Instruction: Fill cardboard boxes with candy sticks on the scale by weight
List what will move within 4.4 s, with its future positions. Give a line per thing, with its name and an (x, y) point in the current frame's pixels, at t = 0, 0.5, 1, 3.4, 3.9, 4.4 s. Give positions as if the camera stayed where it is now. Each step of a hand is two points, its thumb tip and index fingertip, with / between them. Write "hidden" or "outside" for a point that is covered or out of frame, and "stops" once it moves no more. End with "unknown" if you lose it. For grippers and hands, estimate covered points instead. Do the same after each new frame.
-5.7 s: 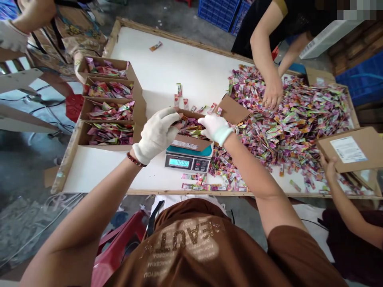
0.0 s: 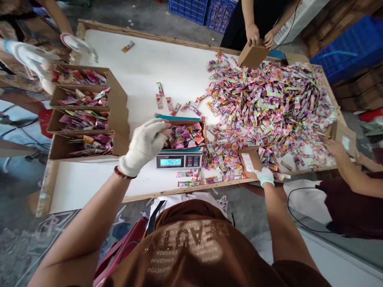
cardboard box of candy sticks: (181, 136) (178, 139) hidden (100, 179) (100, 181) (83, 155)
cardboard box of candy sticks: (254, 163) (238, 127) (167, 130) (173, 129) (172, 130) (177, 129)
left hand: (171, 132)/(174, 131) (186, 153)/(183, 147) unknown
right hand: (257, 169)/(258, 173) (245, 141)/(251, 142) (177, 147)/(176, 143) (225, 134)/(221, 128) (178, 133)/(173, 120) (189, 114)/(191, 121)

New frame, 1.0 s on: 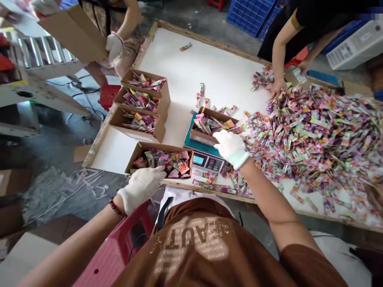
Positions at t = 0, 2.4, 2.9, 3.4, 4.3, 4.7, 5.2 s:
cardboard box of candy sticks: hidden (139, 152) (138, 155) (133, 129) (132, 126) stops
strip of candy wrappers: hidden hidden hidden hidden (235, 130) (255, 144) hidden
right hand: (212, 146)/(211, 142) (265, 148)/(262, 140) (217, 133)/(215, 120) (238, 119)/(236, 126) (240, 120)/(243, 122) (281, 135)/(280, 136) (239, 135)/(244, 128)

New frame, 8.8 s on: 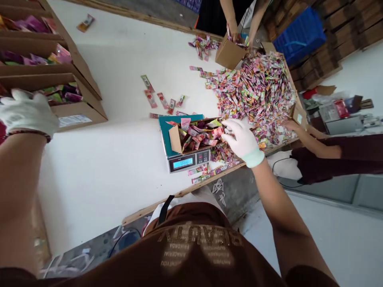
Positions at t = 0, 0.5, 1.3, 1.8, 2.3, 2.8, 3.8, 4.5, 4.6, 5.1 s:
cardboard box of candy sticks: (51, 100) (61, 103) stops
handful of candy sticks: hidden hidden hidden (235, 126) (238, 126) (258, 127) hidden hidden hidden hidden
handful of candy sticks: hidden hidden hidden hidden hidden hidden hidden (180, 124) (192, 119) (286, 122)
right hand: (223, 133)/(219, 122) (201, 139)/(193, 131) (245, 136)/(250, 114) (240, 129)/(233, 127) (234, 126)/(233, 126) (251, 135)/(254, 125) (260, 140)/(263, 142) (216, 121)/(215, 113) (220, 119)/(215, 114) (258, 132)/(269, 103)

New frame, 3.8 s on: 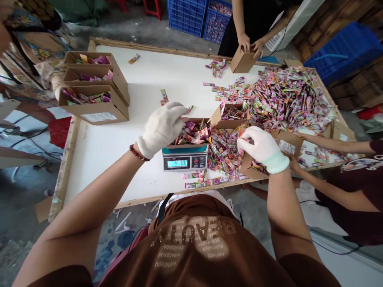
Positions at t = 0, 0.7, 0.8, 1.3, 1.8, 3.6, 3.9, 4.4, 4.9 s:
cardboard box of candy sticks: (188, 134) (188, 134) (188, 134) (188, 134) (186, 134) hidden (86, 107) stops
cardboard box of candy sticks: (254, 165) (254, 165) (254, 165) (254, 165) (254, 165) (199, 120) (182, 125) (174, 127) (177, 130)
handful of candy sticks: hidden (161, 119) (168, 114) (225, 108) hidden hidden hidden hidden hidden
left hand: (184, 119)/(187, 115) (157, 113)/(157, 115) (158, 107)/(157, 109) (225, 103)/(225, 109) (179, 122)/(179, 126) unknown
right hand: (237, 141)/(242, 144) (199, 121)/(200, 114) (204, 120)/(201, 115) (203, 119)/(210, 90) (234, 138)/(239, 123) (213, 142)/(214, 144) (201, 140)/(199, 138) (184, 133)/(180, 109) (174, 126)/(170, 128)

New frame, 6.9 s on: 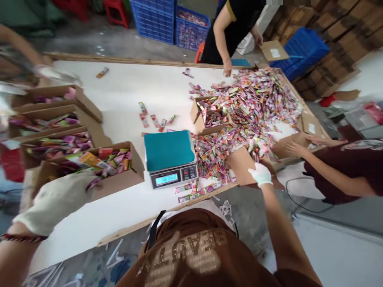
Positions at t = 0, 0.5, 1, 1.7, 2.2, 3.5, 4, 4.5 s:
cardboard box of candy sticks: (93, 171) (62, 162) (62, 157) stops
cardboard box of candy sticks: (250, 166) (165, 149) (158, 156) (166, 155) (168, 151) (163, 154) (166, 146) (163, 145)
handful of candy sticks: hidden hidden hidden (160, 150) (207, 135) hidden hidden hidden
handful of candy sticks: hidden hidden hidden hidden hidden (178, 139) (204, 133) (191, 125)
left hand: (110, 178)/(106, 182) (74, 168)/(70, 170) unknown
right hand: (244, 164)/(246, 163) (182, 158)/(183, 157) (182, 153)/(181, 143) (162, 151)/(159, 147) (212, 130)/(212, 125) (183, 142)/(181, 142) (207, 130)/(210, 128) (195, 127)/(195, 122)

